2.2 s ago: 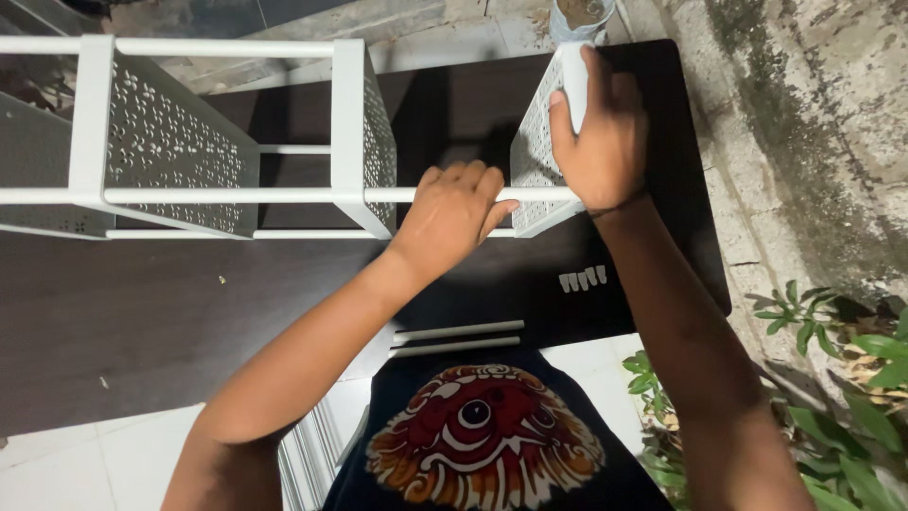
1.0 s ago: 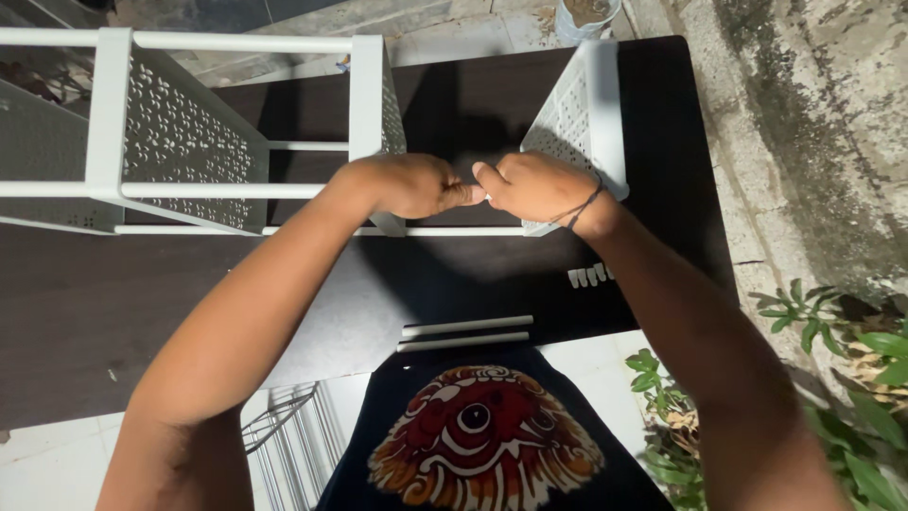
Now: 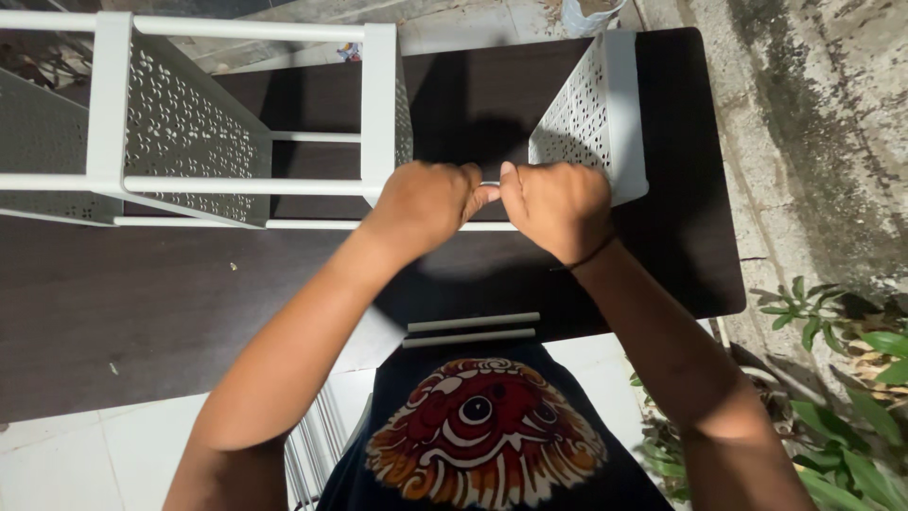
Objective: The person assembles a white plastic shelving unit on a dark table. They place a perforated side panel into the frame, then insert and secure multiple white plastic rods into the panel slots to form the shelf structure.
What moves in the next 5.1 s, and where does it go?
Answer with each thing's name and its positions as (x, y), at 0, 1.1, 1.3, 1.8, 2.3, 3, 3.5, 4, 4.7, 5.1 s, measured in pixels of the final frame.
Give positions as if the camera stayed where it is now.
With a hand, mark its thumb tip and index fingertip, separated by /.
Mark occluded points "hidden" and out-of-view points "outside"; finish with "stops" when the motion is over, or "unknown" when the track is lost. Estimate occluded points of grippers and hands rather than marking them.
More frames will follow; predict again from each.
white plastic rod: (494, 189) (506, 204) (506, 206) (505, 190) (511, 196) (515, 194) stops
left hand: (497, 197)/(461, 197) (504, 210)/(472, 206) (502, 206)/(466, 218) (463, 152)/(464, 141) (403, 149)/(433, 84) (403, 149)/(428, 79) (407, 155)/(434, 84) stops
right hand: (506, 169)/(529, 200) (509, 182)/(530, 208) (510, 183)/(532, 211) (504, 181)/(522, 184) (463, 205)/(509, 206) (422, 218)/(453, 195) (419, 191)/(453, 208) (433, 209)/(448, 194) (427, 203)/(446, 207) (425, 210)/(423, 183)

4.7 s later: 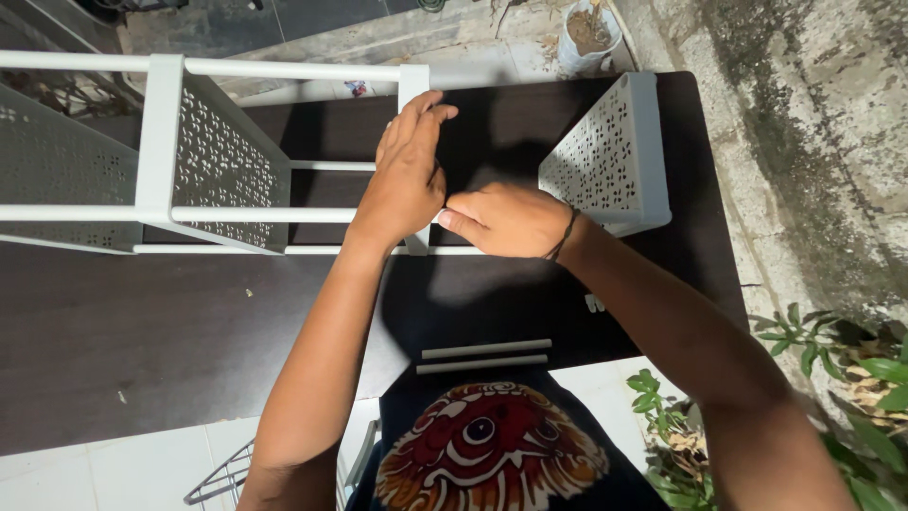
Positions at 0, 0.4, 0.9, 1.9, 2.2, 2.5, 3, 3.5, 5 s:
white perforated shelf panel: (607, 158) (607, 158) (607, 158) (605, 159) (604, 154) (605, 157) (597, 157) (598, 157) (581, 152)
white plastic rod: (528, 217) (528, 218) (528, 218) (528, 225) (528, 228) (479, 262) (479, 325) (475, 330) (464, 340)
white plastic rod: (463, 251) (463, 251) (463, 251) (463, 251) (463, 251) (463, 251) (463, 251) (463, 251) (500, 266)
left hand: (424, 174)/(450, 109) (424, 175)/(451, 110) (427, 176)/(452, 111) (540, 248)/(530, 217) (557, 233)/(539, 222) (505, 256)/(489, 256) (478, 328)/(492, 317) (482, 334)/(490, 322) (408, 255)/(377, 254)
right hand: (442, 222)/(458, 225) (440, 229)/(438, 203) (447, 225)/(450, 220) (603, 238)/(660, 153) (609, 223)/(650, 156) (603, 220)/(650, 157) (598, 213)/(665, 156) (575, 237)/(607, 208) (566, 256)/(562, 244)

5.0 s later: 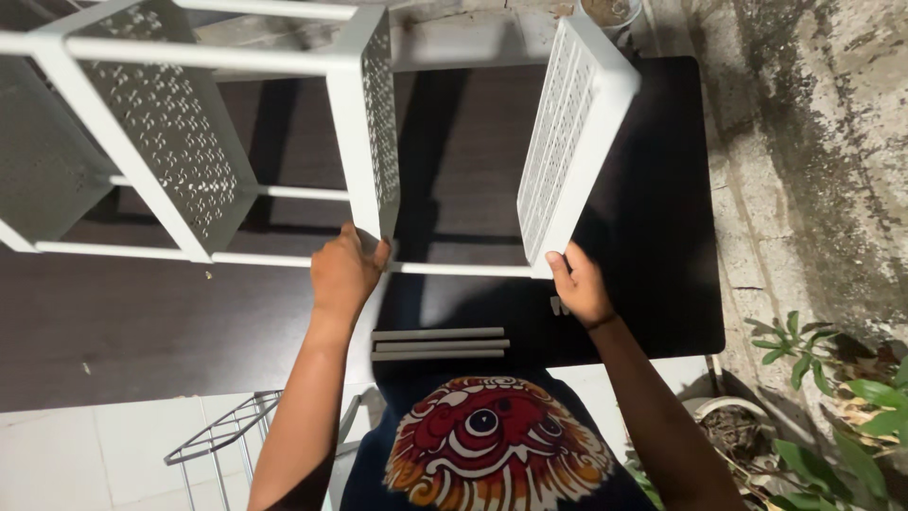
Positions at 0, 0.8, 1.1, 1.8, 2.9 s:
white plastic shelving frame: (167, 142) (213, 145) stops
white plastic rod: (461, 270) (473, 255) (475, 252) (474, 253) (485, 258)
left hand: (385, 242)/(353, 240) (398, 210)/(365, 209) (402, 196)/(371, 188) (455, 262)/(444, 248) (473, 267)/(461, 250)
right hand: (548, 252)/(545, 239) (570, 207)/(557, 218) (568, 203)/(574, 199) (464, 264)/(499, 259) (495, 270)/(505, 260)

